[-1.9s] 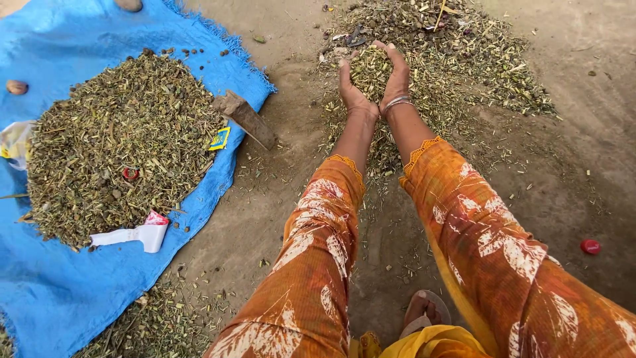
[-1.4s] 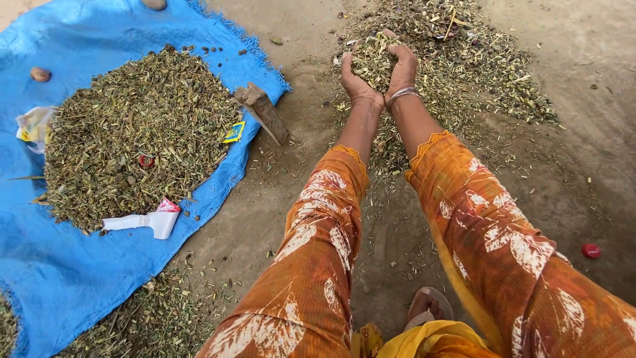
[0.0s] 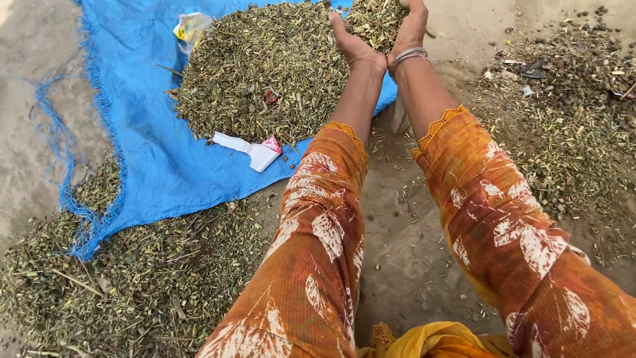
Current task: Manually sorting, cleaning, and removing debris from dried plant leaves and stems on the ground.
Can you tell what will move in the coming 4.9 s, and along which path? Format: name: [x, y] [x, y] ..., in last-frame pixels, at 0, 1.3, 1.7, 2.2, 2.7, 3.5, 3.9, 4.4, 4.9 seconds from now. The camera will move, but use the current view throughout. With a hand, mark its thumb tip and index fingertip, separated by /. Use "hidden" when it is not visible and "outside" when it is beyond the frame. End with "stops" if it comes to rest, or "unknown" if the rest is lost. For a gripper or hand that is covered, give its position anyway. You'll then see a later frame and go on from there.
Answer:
handful of dried leaves and stems: [376, 22] [283, 58] [291, 61] hidden hidden hidden hidden hidden hidden
left hand: [331, 15]/[352, 6] [295, 78]/[289, 66] [292, 73]/[279, 56] [338, 27]/[340, 15] [414, 16]/[419, 4] [532, 66]/[537, 63] [534, 77]/[530, 73] [512, 41]/[494, 24] [531, 45]/[533, 26]
right hand: outside [296, 56]/[293, 58] [300, 52]/[293, 48] [343, 24]/[336, 11] [427, 16]/[418, 6] [544, 68]/[537, 56] [568, 95]/[572, 87] [609, 88]/outside [598, 77]/[630, 54]

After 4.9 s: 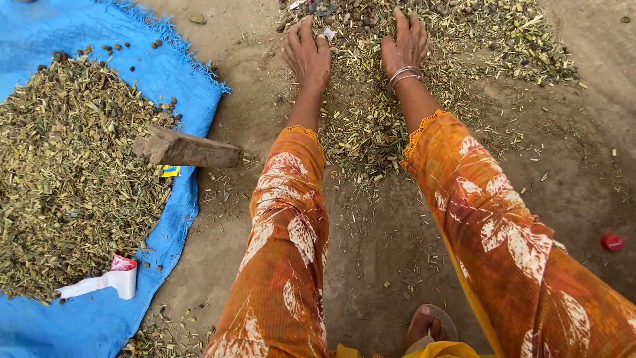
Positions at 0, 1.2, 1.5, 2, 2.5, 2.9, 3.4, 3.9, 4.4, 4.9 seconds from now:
handful of dried leaves and stems: [358, 48] [364, 80] [368, 86] [360, 75] [350, 77] [333, 64] [311, 74] [281, 73] [217, 81] [160, 125]
left hand: [318, 38]/[308, 20] [348, 70]/[351, 61] [338, 72]/[325, 58] [350, 72]/[352, 59] [313, 79]/[330, 60] [324, 62]/[311, 47] [277, 69]/[288, 49] [230, 82]/[257, 50] [156, 103]/[187, 68] [105, 157]/[125, 113]
right hand: [387, 41]/[397, 10] [383, 66]/[380, 53] [397, 56]/[406, 43] [367, 58]/[359, 56] [376, 47]/[358, 44] [336, 59]/[339, 33] [329, 66]/[320, 32] [301, 66]/[288, 30] [242, 49]/[226, 48] [178, 93]/[144, 88]

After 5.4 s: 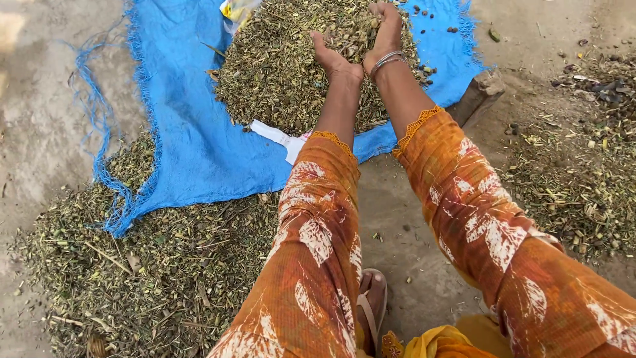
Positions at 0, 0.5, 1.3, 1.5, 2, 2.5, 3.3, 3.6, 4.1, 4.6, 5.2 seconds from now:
left hand: [311, 34]/[331, 23] [320, 64]/[321, 66] [326, 59]/[318, 33] [337, 58]/[325, 32] [371, 47]/[359, 20] [468, 40]/[470, 12] [538, 133]/[539, 116] [533, 158]/[537, 133] [564, 117]/[572, 87] [608, 64]/[628, 32] [600, 86]/[622, 72]
right hand: [379, 7]/[368, 6] [347, 77]/[338, 74] [331, 66]/[321, 35] [344, 60]/[332, 33] [371, 44]/[364, 15] unknown

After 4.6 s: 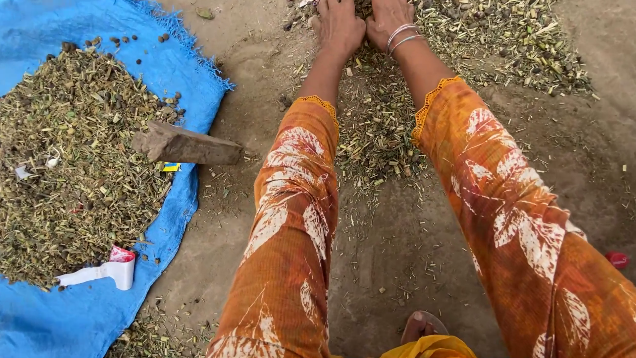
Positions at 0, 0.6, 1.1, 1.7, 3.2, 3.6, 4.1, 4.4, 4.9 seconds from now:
handful of dried leaves and stems: hidden [377, 38] [386, 33] [380, 42] [372, 90] [367, 84] [348, 89] [341, 83] [324, 73]
left hand: [355, 24]/outside [361, 48]/[366, 29] [352, 20]/[334, 2] [356, 28]/[347, 6] [347, 81]/[340, 63] [357, 78]/[359, 64] [316, 85]/[335, 71] [301, 80]/[324, 60] [280, 73]/[301, 53]
right hand: [372, 20]/outside [401, 40]/[388, 25] unknown

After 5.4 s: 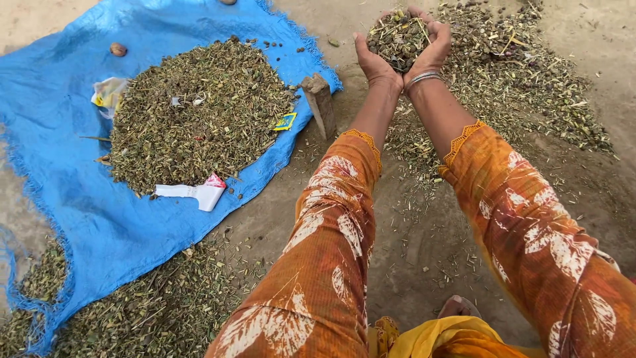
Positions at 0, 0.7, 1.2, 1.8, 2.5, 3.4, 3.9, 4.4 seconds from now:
handful of dried leaves and stems: [397, 40] [325, 34] [282, 52] [252, 66] [242, 75] hidden hidden hidden
left hand: [355, 34]/[380, 20] [280, 33]/[302, 17] [242, 57]/[260, 38] [217, 73]/[234, 59] [212, 78]/[227, 85] [258, 88]/[245, 65] [272, 67]/[266, 46] [332, 32]/[327, 14]
right hand: [438, 21]/[413, 5] [363, 6]/[356, 17] [307, 27]/[282, 19] [271, 39]/[254, 38] [253, 52]/[252, 57] [266, 95]/[256, 72] [280, 62]/[268, 44] [347, 28]/[349, 23]

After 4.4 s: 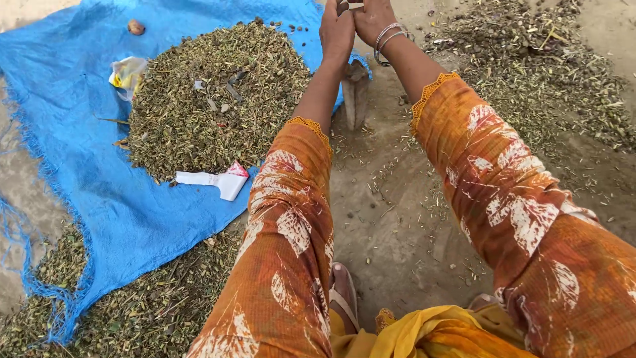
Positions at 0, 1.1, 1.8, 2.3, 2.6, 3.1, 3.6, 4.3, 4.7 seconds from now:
small heap of dried leaves and stems: hidden hidden outside outside outside [596, 35] [568, 45] [515, 73] [502, 98]
left hand: [347, 13]/outside [482, 85]/[480, 77] [550, 86]/[555, 75] [622, 96]/[628, 77] [618, 95]/[625, 75] [570, 66]/[583, 34] [542, 54]/[558, 22] [504, 61]/[506, 43] [484, 85]/[489, 76]
right hand: [363, 10]/[365, 5] [490, 88]/[485, 74] [557, 91]/[564, 76] outside outside [616, 45]/[629, 29] [581, 42]/[590, 25] [530, 53]/[523, 45] [521, 75]/[523, 65]

